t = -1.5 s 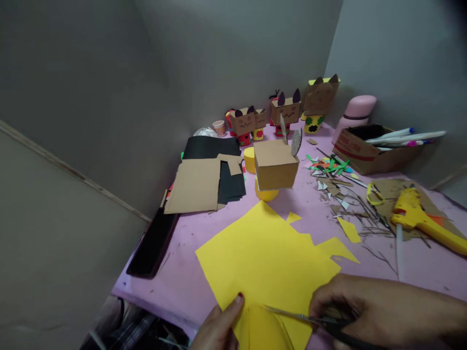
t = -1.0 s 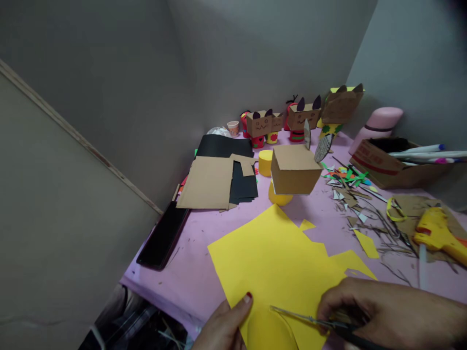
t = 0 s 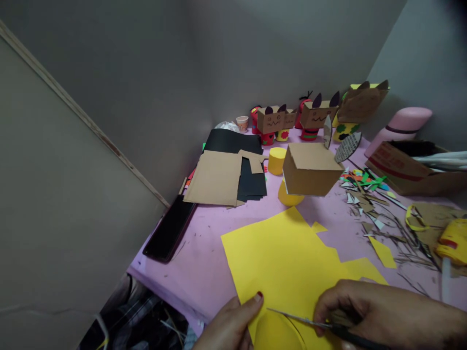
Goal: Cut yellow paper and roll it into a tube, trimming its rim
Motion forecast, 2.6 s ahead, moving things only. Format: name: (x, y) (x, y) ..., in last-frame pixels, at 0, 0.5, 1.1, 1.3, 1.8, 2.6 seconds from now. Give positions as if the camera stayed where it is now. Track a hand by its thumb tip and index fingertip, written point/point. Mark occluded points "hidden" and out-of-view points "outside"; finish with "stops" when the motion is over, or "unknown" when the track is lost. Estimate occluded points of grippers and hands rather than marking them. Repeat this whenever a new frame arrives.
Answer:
black-handled scissors: (326, 326) (323, 322) (325, 318) (321, 318) (313, 313) (301, 312)
left hand: (265, 294)/(280, 285) (271, 297)/(289, 282) (273, 298)/(288, 293) (274, 299)/(290, 296) (276, 303)/(293, 297) (282, 305)/(296, 301)
right hand: outside/(318, 343) outside/(313, 336) outside/(318, 338) outside/(314, 337) outside/(309, 332) (324, 335)/(296, 329)

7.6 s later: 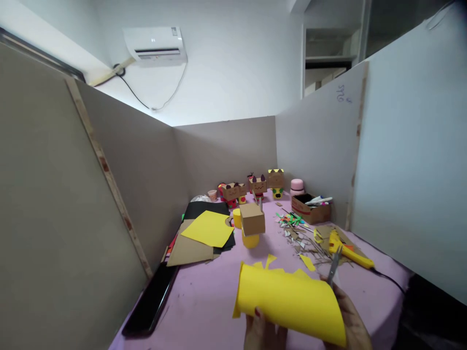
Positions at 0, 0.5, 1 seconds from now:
black-handled scissors: (332, 272) (320, 300) (307, 330)
yellow paper tube: (290, 301) (254, 343) outside
left hand: (254, 304)/(268, 285) (212, 327)/(243, 311) (224, 337)/(261, 341)

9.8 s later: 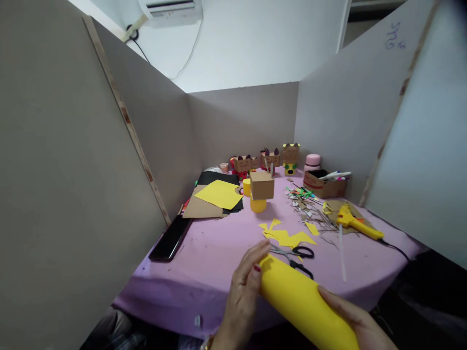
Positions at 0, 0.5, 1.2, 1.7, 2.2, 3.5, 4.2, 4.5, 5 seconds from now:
black-handled scissors: (290, 255) (290, 255) (290, 255) (290, 255) (293, 252) (322, 272) (309, 278) (309, 279) (315, 282)
yellow paper tube: (306, 303) (303, 297) (296, 314) (294, 317) (273, 307) (273, 313) (268, 302) (274, 307) (272, 308)
left hand: (254, 265)/(264, 245) (274, 263)/(250, 245) (269, 264)/(297, 278) (269, 265)/(296, 278) (261, 262)/(290, 281) (261, 263)/(288, 286) (263, 254)/(289, 277) (271, 261)/(299, 285) (268, 258)/(299, 288)

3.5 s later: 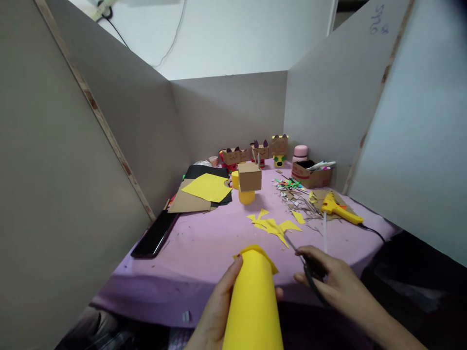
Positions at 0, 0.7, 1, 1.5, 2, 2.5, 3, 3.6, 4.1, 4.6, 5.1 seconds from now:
black-handled scissors: (304, 260) (291, 266) (291, 267) (296, 270) (297, 273) (299, 273) (300, 274) (299, 273) stops
yellow paper tube: (254, 303) (250, 293) (256, 297) (253, 298) (259, 296) (259, 297) (260, 300) stops
left hand: (244, 255)/(270, 275) (246, 246)/(271, 266) (254, 252)/(281, 274) (250, 250)/(280, 277) (253, 254)/(272, 268) (253, 258)/(271, 275) (258, 261)/(265, 263) (259, 260)/(267, 262) (263, 264)/(268, 264) (270, 268)/(271, 266) (272, 267)/(273, 265)
right hand: (294, 277)/(291, 261) (291, 287)/(283, 266) (293, 288)/(282, 266) (297, 287)/(286, 272) (295, 295)/(288, 283) (301, 292)/(290, 277) (305, 293)/(292, 279) (306, 291)/(291, 275) (308, 291)/(292, 274) stops

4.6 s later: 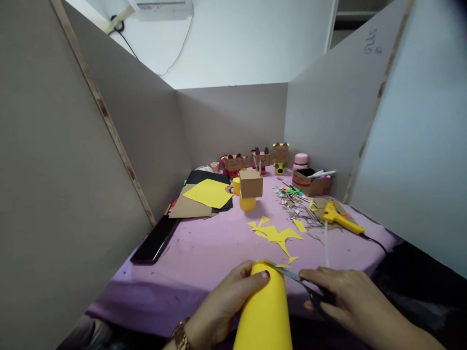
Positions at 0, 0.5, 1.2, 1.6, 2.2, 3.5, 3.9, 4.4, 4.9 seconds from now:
black-handled scissors: (301, 280) (301, 278) (300, 271) (298, 272) (302, 269) (299, 273) (296, 263) (306, 259) (307, 257)
yellow paper tube: (264, 309) (263, 310) (256, 300) (259, 299) (258, 301) (249, 296) (249, 298) (275, 306) (279, 303)
left hand: (272, 275)/(273, 273) (274, 275)/(275, 273) (246, 249)/(271, 267) (249, 256)/(275, 272) (254, 258)/(272, 274) (237, 255)/(272, 268) (240, 237)/(254, 256) (264, 310)/(279, 264) outside/(285, 281)
right hand: (310, 300)/(292, 283) (311, 298)/(294, 284) (308, 291)/(291, 275) (311, 293)/(289, 271) (316, 289)/(290, 261) (304, 294)/(283, 261) (323, 286)/(283, 248) (337, 257)/(290, 240) (332, 245)/(293, 240)

